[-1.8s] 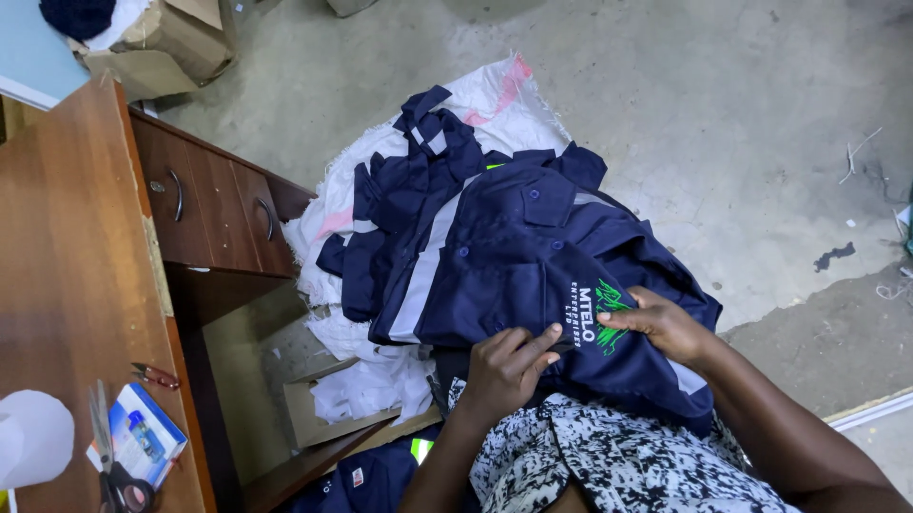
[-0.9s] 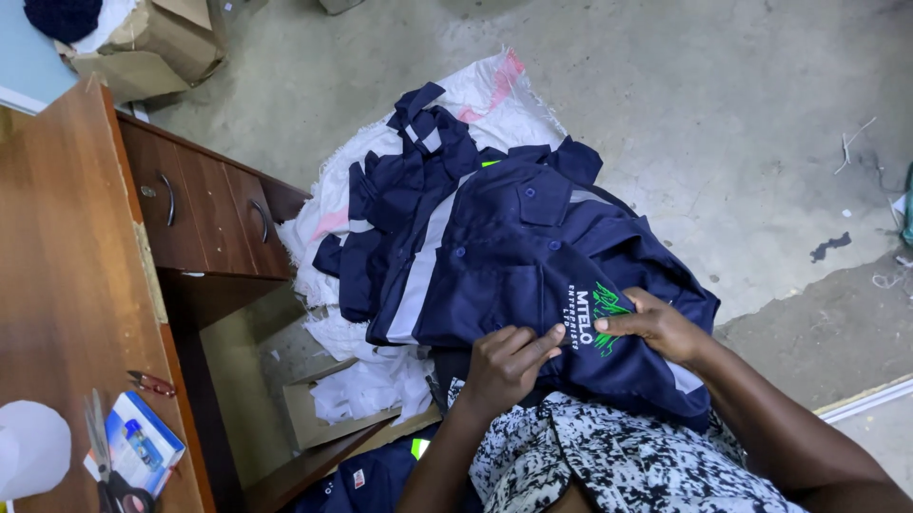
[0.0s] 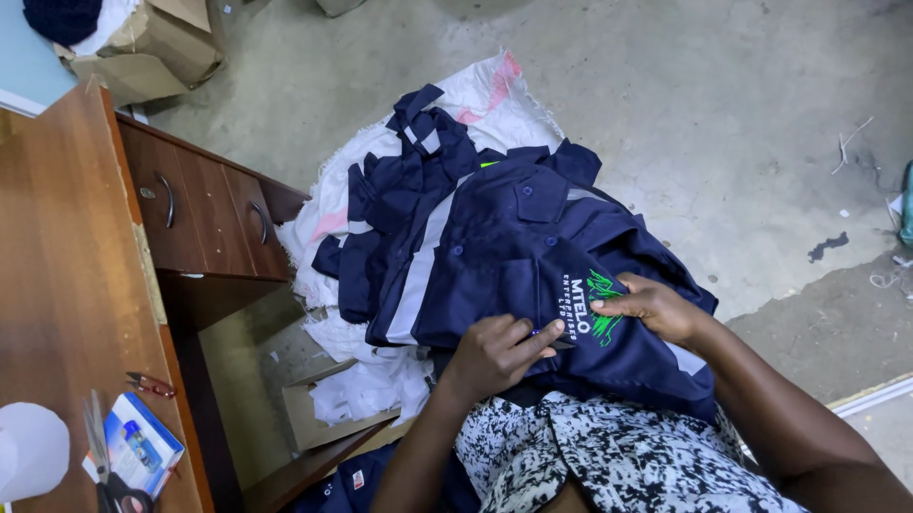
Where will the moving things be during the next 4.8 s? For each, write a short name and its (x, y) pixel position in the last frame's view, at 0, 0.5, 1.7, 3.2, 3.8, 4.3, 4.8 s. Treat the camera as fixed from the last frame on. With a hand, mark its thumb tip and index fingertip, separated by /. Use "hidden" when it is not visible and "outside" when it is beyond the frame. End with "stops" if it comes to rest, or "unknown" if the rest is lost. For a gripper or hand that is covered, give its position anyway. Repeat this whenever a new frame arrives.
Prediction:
left hand: (552, 350)/(560, 326) (548, 351)/(561, 327) (551, 348)/(559, 327) (556, 350)/(560, 326) (561, 375)/(548, 347) (548, 367)/(542, 337) (541, 365)/(540, 337)
right hand: (586, 310)/(592, 304) (582, 317)/(587, 307) (594, 310)/(596, 296) (586, 315)/(590, 316) (577, 301)/(570, 323) (574, 314)/(575, 332) (571, 317)/(589, 339)

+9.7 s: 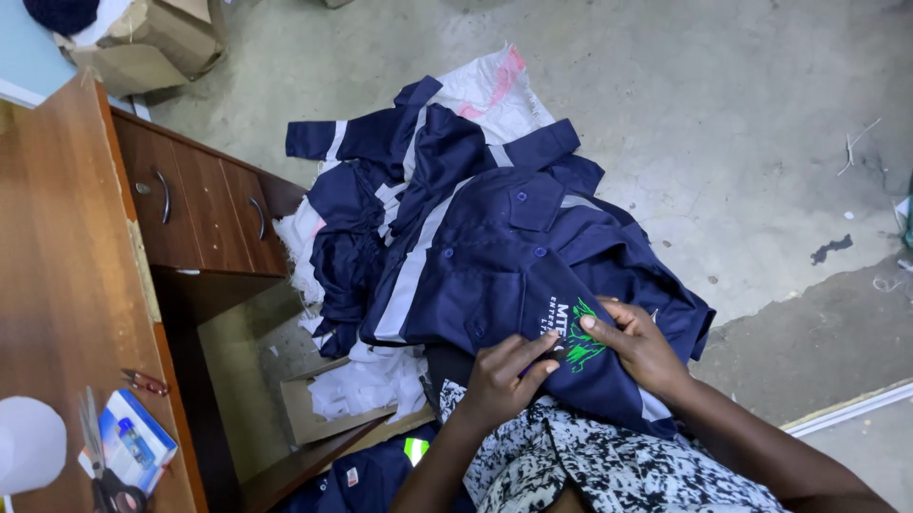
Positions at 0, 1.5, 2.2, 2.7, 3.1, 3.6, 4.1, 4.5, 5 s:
navy work shirt with green logo and reflective stripes: (531, 282) (538, 275) (538, 272) (571, 283) (548, 288) (686, 305) stops
navy work shirt with green logo and reflective stripes: (404, 165) (404, 165) (404, 165) (404, 165) (391, 175) (385, 164) (475, 213) (479, 274) (475, 295)
small purple thread snips: hidden hidden hidden (483, 301) (420, 212) hidden hidden hidden (408, 410)
left hand: (556, 361)/(555, 332) (554, 338)/(566, 324) (555, 332)/(564, 310) (494, 299)/(508, 277) (424, 221)/(430, 212) (341, 192)/(345, 182) (368, 359)/(393, 354) (385, 335)/(366, 303) (386, 366)/(390, 337)
right hand: (582, 321)/(568, 323) (580, 320)/(596, 341) (590, 322)/(593, 338) unknown

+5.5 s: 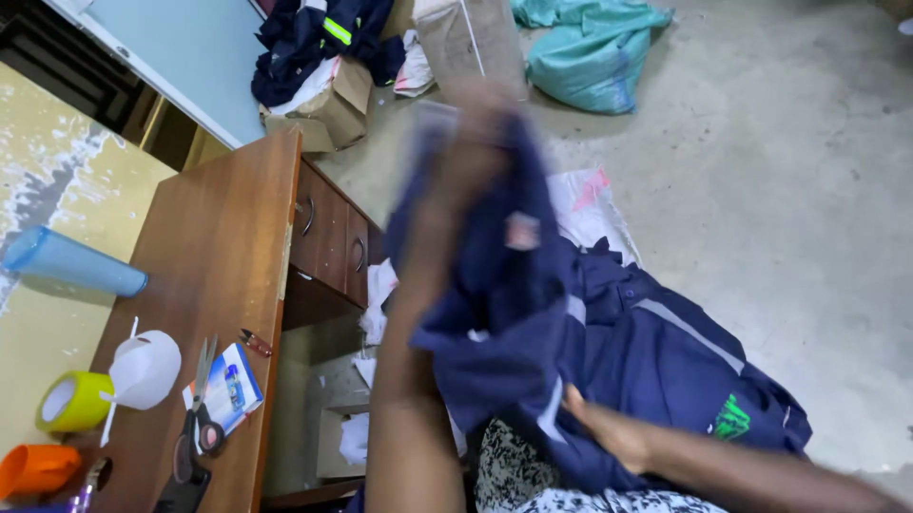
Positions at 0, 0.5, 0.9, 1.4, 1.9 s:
navy work shirt with green logo and reflective stripes: (499, 299) (578, 357) (550, 337) (544, 330) (538, 314)
small purple thread snips: (504, 335) (539, 270) hidden hidden hidden
left hand: (486, 134)/(507, 110) (561, 256)/(575, 247) (555, 391)/(559, 360) (541, 320)/(544, 306) (583, 414)/(574, 378)
right hand: (573, 395)/(542, 404) (666, 410)/(654, 385) (639, 365)/(612, 372) (629, 371)/(615, 376) (609, 381)/(601, 367)

